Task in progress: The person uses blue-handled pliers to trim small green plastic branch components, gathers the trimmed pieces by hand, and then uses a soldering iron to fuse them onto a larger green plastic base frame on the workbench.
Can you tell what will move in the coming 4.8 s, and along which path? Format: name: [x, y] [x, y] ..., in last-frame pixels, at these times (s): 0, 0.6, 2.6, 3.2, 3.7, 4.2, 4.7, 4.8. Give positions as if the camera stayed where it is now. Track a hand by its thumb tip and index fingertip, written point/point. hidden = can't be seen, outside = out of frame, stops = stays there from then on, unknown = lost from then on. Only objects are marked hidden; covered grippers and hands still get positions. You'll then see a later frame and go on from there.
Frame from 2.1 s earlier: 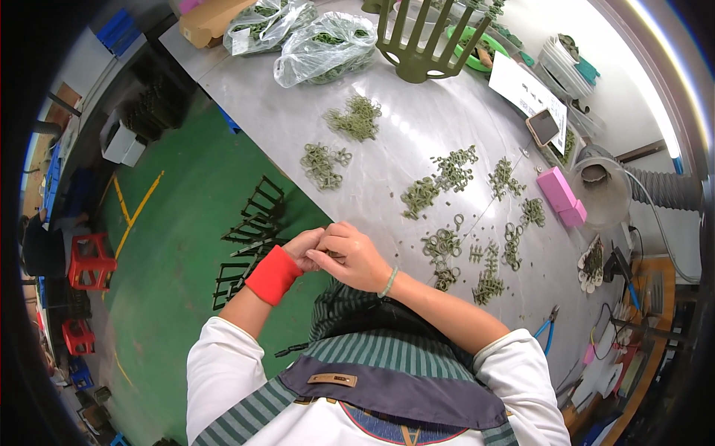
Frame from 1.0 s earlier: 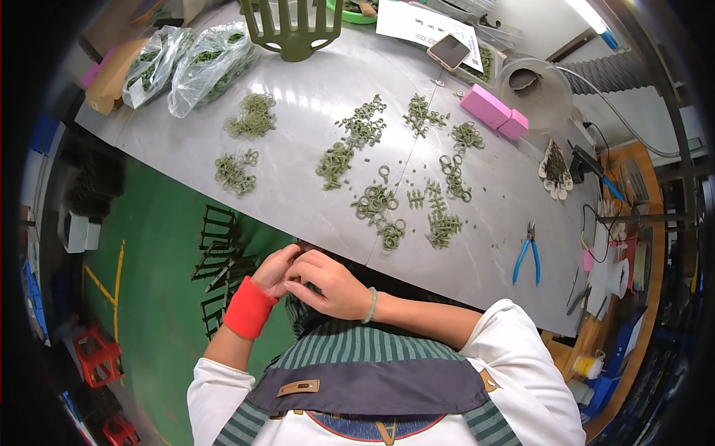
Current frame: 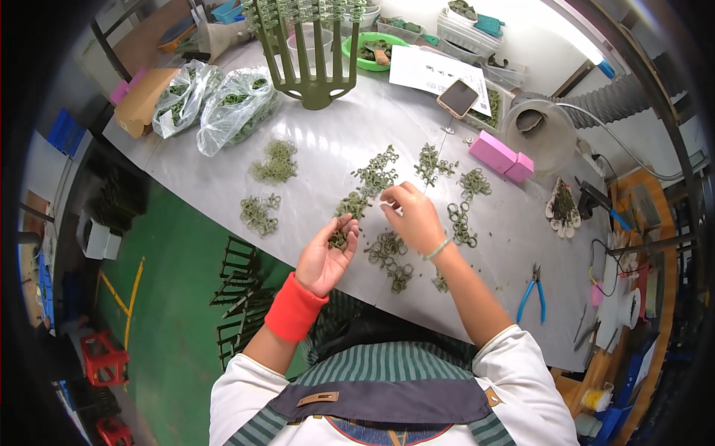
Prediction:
handful of small green plastic scraps: [337, 239] [348, 243] hidden [417, 63] hidden hidden hidden hidden
green plastic frame with attached branches: [311, 54] [311, 54] [311, 54] [311, 54] [311, 54] [311, 54] [325, 40] [331, 37]
left hand: [333, 222]/[347, 217] [347, 224]/[362, 218] [460, 256]/[472, 251] [317, 200]/[339, 176] [213, 236]/[235, 201] [197, 284]/[178, 276] [226, 286]/[210, 275] [227, 285]/[211, 274]
right hand: [386, 206]/[387, 199] [372, 237]/[368, 231] [478, 243]/[456, 239] [434, 55]/[407, 63] [234, 251]/[217, 228] [243, 170]/[249, 142] [356, 78]/[363, 78] [355, 84]/[364, 84]

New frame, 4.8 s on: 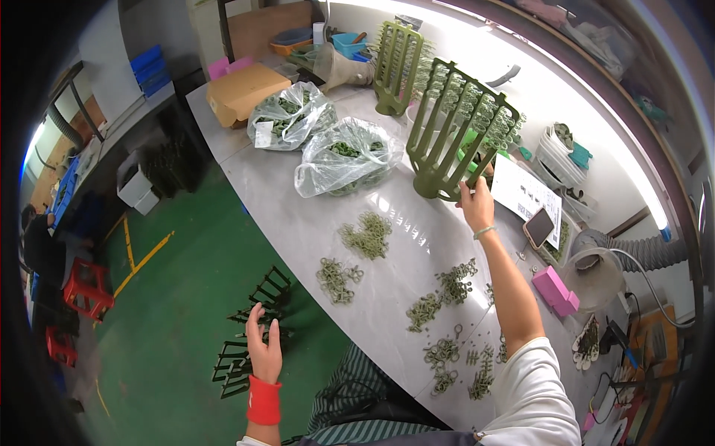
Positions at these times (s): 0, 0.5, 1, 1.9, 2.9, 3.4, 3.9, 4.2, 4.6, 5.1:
left hand: [273, 324]/[260, 306] [298, 249]/[271, 224] [310, 242]/[298, 220] [304, 239]/[299, 225] [360, 302]/[366, 276] [359, 279]/[365, 260] [448, 397]/[465, 366] [441, 381]/[452, 367] [405, 374]/[425, 358] [253, 347]/[249, 340]
right hand: [461, 183]/[468, 185] [462, 175]/[472, 181] [434, 205]/[444, 195] [385, 233]/[381, 219] [523, 379]/[519, 375] [471, 385]/[488, 372] [462, 377]/[474, 360] [460, 379]/[470, 363] [456, 385]/[463, 373] [379, 358]/[387, 349]

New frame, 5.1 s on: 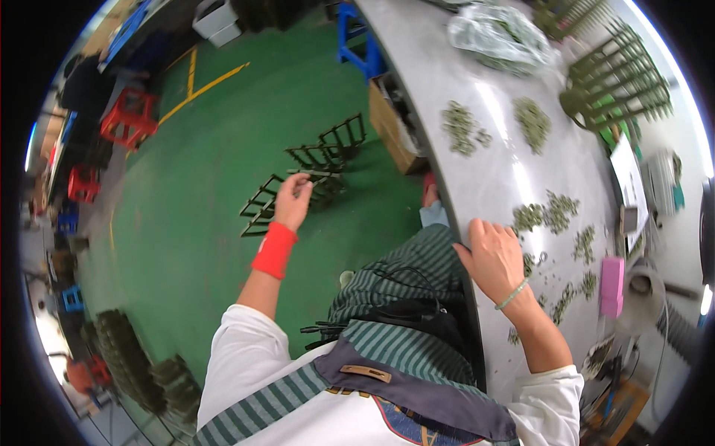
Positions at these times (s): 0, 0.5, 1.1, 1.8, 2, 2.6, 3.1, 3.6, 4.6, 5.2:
bare green plastic base frame: [343, 136] [343, 136] [343, 136] [342, 115] [325, 86] [348, 164] [520, 343] [562, 376] [550, 369] [550, 370]
blue-handled soldering iron: [614, 388] [614, 388] [614, 388] [614, 388] [614, 388] [614, 388] [614, 388] [614, 388] [607, 374] [612, 395]
left hand: [309, 186]/[306, 177] [373, 212]/[371, 207] [324, 164]/[316, 160] [332, 120]/[326, 120] [288, 91]/[294, 98] [264, 176]/[280, 174] [538, 189]/[531, 210] [577, 361]/[581, 359] [517, 370]/[515, 364] [595, 255]/[597, 253]
right hand: [461, 246]/[477, 240] [465, 233]/[479, 233] [463, 236]/[476, 241] [461, 252]/[477, 254] [461, 249]/[478, 255] [378, 314]/[452, 191] [526, 403]/[527, 384] [542, 407]/[546, 402] [613, 392]/[605, 392] [606, 422]/[607, 414]

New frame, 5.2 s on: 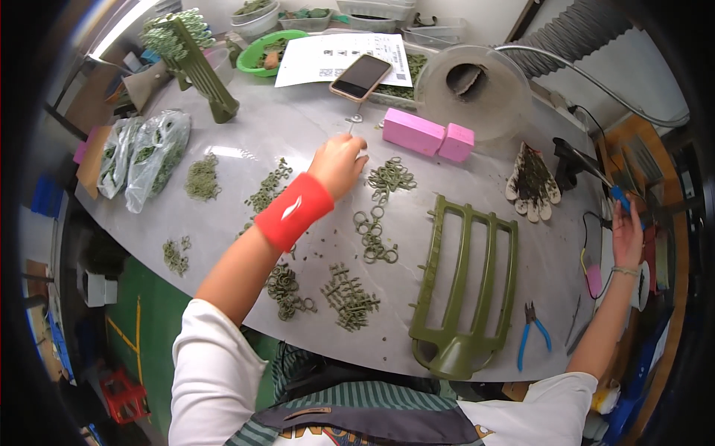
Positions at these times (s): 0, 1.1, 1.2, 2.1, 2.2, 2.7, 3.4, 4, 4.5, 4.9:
blue-handled soldering iron: [603, 182] [506, 245] [501, 239] [503, 230] [513, 236] [529, 255] [527, 268] [524, 278] [503, 263] [490, 258]
small green plastic branch piece: hidden [412, 215] [426, 214] [436, 214] [438, 218] [431, 215] stops
thin green plastic stick: hidden hidden hidden hidden hidden hidden [377, 62] [408, 216] [415, 215] [431, 219]
left hand: [361, 155]/[362, 151] [408, 217]/[409, 212] [413, 211]/[414, 205] [430, 209]/[432, 203] [428, 209]/[431, 203] [400, 93]/[400, 91] [385, 87]/[389, 78] [407, 218]/[416, 210] [411, 218]/[414, 210] [427, 220]/[430, 216]
right hand: [634, 205]/[627, 195] [561, 293]/[557, 276] [555, 282]/[551, 267] [563, 270]/[555, 257] [572, 278]/[563, 266] [577, 307]/[571, 295] [580, 320]/[574, 307] [579, 321]/[574, 308] [563, 304]/[557, 291] [536, 299]/[533, 287]

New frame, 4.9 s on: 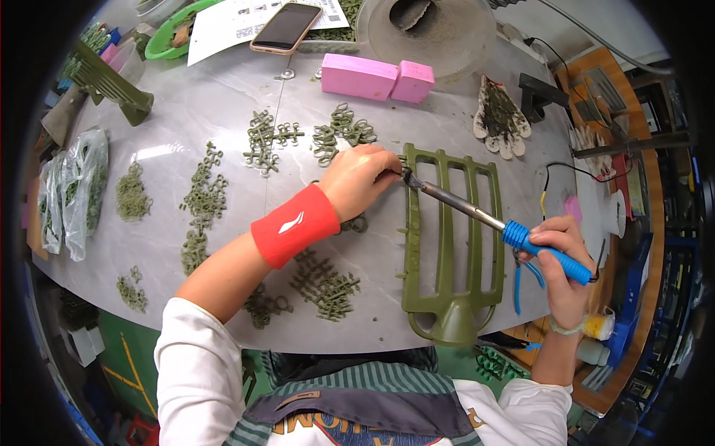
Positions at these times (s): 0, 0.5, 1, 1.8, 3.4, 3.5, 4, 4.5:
bare green plastic base frame: [452, 242] [452, 242] [446, 243] [440, 246] [441, 224] [440, 222] [445, 232] [434, 248]
blue-handled soldering iron: [498, 224] [535, 225] [541, 228] [543, 202] [515, 166] [521, 171] [517, 169] [520, 181]
left hand: [392, 175]/[394, 169] [395, 197]/[399, 178] [404, 336]/[411, 326] [438, 341]/[475, 293] [478, 284]/[479, 257] [474, 278]/[476, 254] [463, 289]/[470, 278] [459, 295]/[472, 281]
right hand: [539, 253]/[534, 239] [584, 266]/[576, 252] [583, 265]/[577, 255] [587, 248]/[580, 234] [568, 211]/[558, 196] [570, 216]/[560, 199] [565, 216]/[555, 202] [570, 224]/[559, 211]

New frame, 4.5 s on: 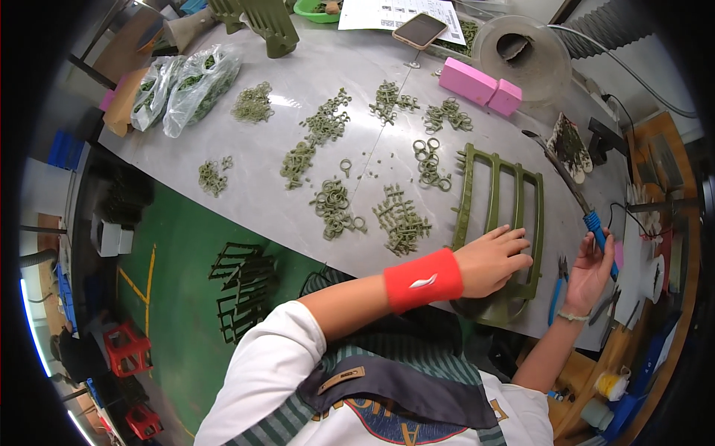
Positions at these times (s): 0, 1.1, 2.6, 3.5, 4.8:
blue-handled soldering iron: [577, 195] [567, 204] [566, 222] [557, 226] [552, 225]
small green plastic branch piece: hidden hidden [435, 158] [452, 152] [429, 157]
left hand: [509, 276]/[523, 265] [402, 200]/[400, 182] [431, 161]/[432, 152] [443, 148]/[443, 143] [409, 161]/[424, 157]
right hand: [611, 241]/[604, 229] [603, 252]/[596, 241] [614, 276]/[600, 261] [609, 277]/[595, 268] [605, 273]/[592, 266]

